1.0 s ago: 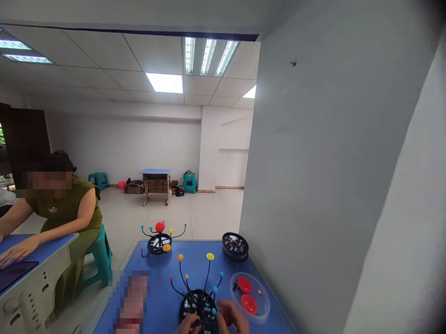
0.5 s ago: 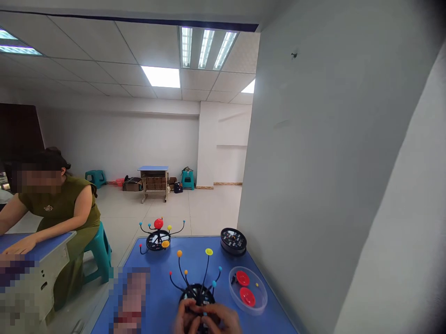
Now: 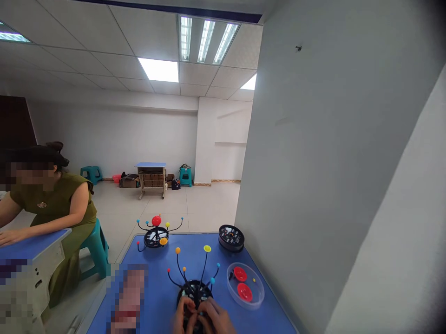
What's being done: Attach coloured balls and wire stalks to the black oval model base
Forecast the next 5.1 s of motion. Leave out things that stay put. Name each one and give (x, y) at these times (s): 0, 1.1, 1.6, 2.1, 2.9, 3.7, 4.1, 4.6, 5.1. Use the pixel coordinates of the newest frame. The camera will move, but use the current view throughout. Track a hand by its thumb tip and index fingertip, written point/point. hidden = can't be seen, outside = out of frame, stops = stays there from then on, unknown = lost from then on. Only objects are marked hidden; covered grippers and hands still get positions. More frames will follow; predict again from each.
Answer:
black wire stalk: (196, 310) (193, 308) (197, 311) (199, 309) (206, 305) (223, 298) (233, 276) stops
left hand: (194, 304)/(194, 309) (187, 302)/(191, 306) (193, 307)/(197, 312) (199, 313)/(203, 315) (204, 315)/(210, 320) (201, 316)/(206, 322) (198, 311)/(198, 318) (203, 316)/(196, 320) (202, 316)/(200, 310)
right hand: (200, 311)/(196, 314) (238, 278)/(233, 271) (197, 310)/(198, 322) (201, 310)/(201, 319) (206, 306)/(201, 320) (219, 296)/(215, 285) (234, 272)/(234, 272) (203, 319)/(198, 312) (205, 315)/(202, 316)

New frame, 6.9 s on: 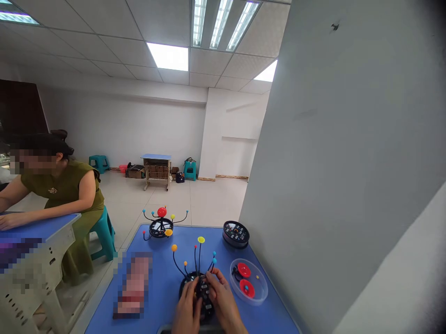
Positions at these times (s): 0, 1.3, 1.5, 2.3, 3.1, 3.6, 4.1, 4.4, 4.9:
light blue ball: (215, 262) (213, 299) (212, 301) (226, 287) (234, 273) stops
black wire stalk: (210, 270) (205, 298) (203, 301) (198, 297) (202, 293) (203, 294) (211, 295) (214, 295) (222, 281)
left hand: (196, 296)/(199, 278) (200, 294)/(200, 294) (204, 299)/(205, 306) (197, 291)/(203, 296) (199, 293)/(198, 294) (201, 294)/(202, 300) (204, 300)/(208, 313) (206, 301)/(209, 314) (204, 298)/(206, 311)
right hand: (207, 268)/(209, 274) (208, 296)/(206, 293) (207, 300)/(205, 295) (222, 284)/(224, 280) (208, 288)/(203, 294) (205, 293)/(202, 302) (210, 296)/(201, 302) (212, 295)/(204, 306) (218, 287)/(209, 297)

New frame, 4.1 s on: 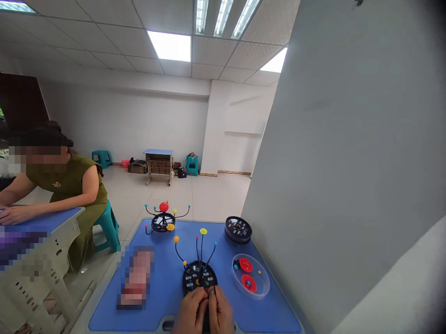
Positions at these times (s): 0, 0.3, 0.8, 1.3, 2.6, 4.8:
black wire stalk: (213, 290) (216, 291) (224, 278) (229, 263) (234, 271) hidden
left hand: (205, 293)/(209, 305) (207, 294)/(211, 306) (205, 292)/(208, 303) (202, 292)/(208, 297) (205, 296)/(209, 295) unknown
right hand: (211, 289)/(203, 295) (213, 289)/(206, 299) (220, 281)/(211, 290) (243, 263)/(235, 269) (234, 275)/(227, 272) (227, 299)/(215, 288)

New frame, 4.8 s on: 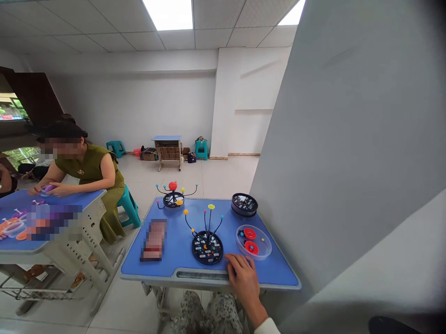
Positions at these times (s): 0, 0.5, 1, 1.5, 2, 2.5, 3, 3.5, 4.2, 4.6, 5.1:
small orange ball: (193, 231) (193, 231) (193, 231) (193, 231) (193, 231) (216, 238) (213, 244) (216, 246) (236, 240) (245, 237) (245, 237)
black wire stalk: (198, 240) (198, 240) (198, 240) (198, 240) (198, 240) (208, 240) (203, 247) (203, 248) (203, 248) (206, 247) (212, 245)
right hand: (231, 258)/(221, 250) (230, 259)/(220, 255) (218, 242)/(214, 234) (211, 234)/(208, 232) (218, 239)/(217, 241) (219, 242)/(217, 236) (213, 245)/(211, 245) (216, 244)/(211, 248) (245, 233)/(241, 227) (213, 247)/(208, 250) (213, 246)/(210, 248)

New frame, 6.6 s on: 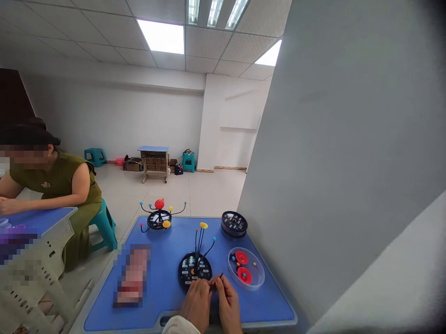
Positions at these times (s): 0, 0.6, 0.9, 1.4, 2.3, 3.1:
black wire stalk: (218, 277) (227, 271) (221, 270) (240, 260) hidden hidden
left hand: (205, 286)/(212, 291) (205, 286)/(212, 295) (203, 285)/(208, 285) (205, 285)/(206, 289) (205, 286)/(206, 290) (200, 284)/(202, 282)
right hand: (216, 275)/(212, 286) (225, 269)/(217, 279) (218, 266)/(212, 268) (239, 258)/(239, 259) (211, 292)/(204, 286) (239, 262)/(237, 258)

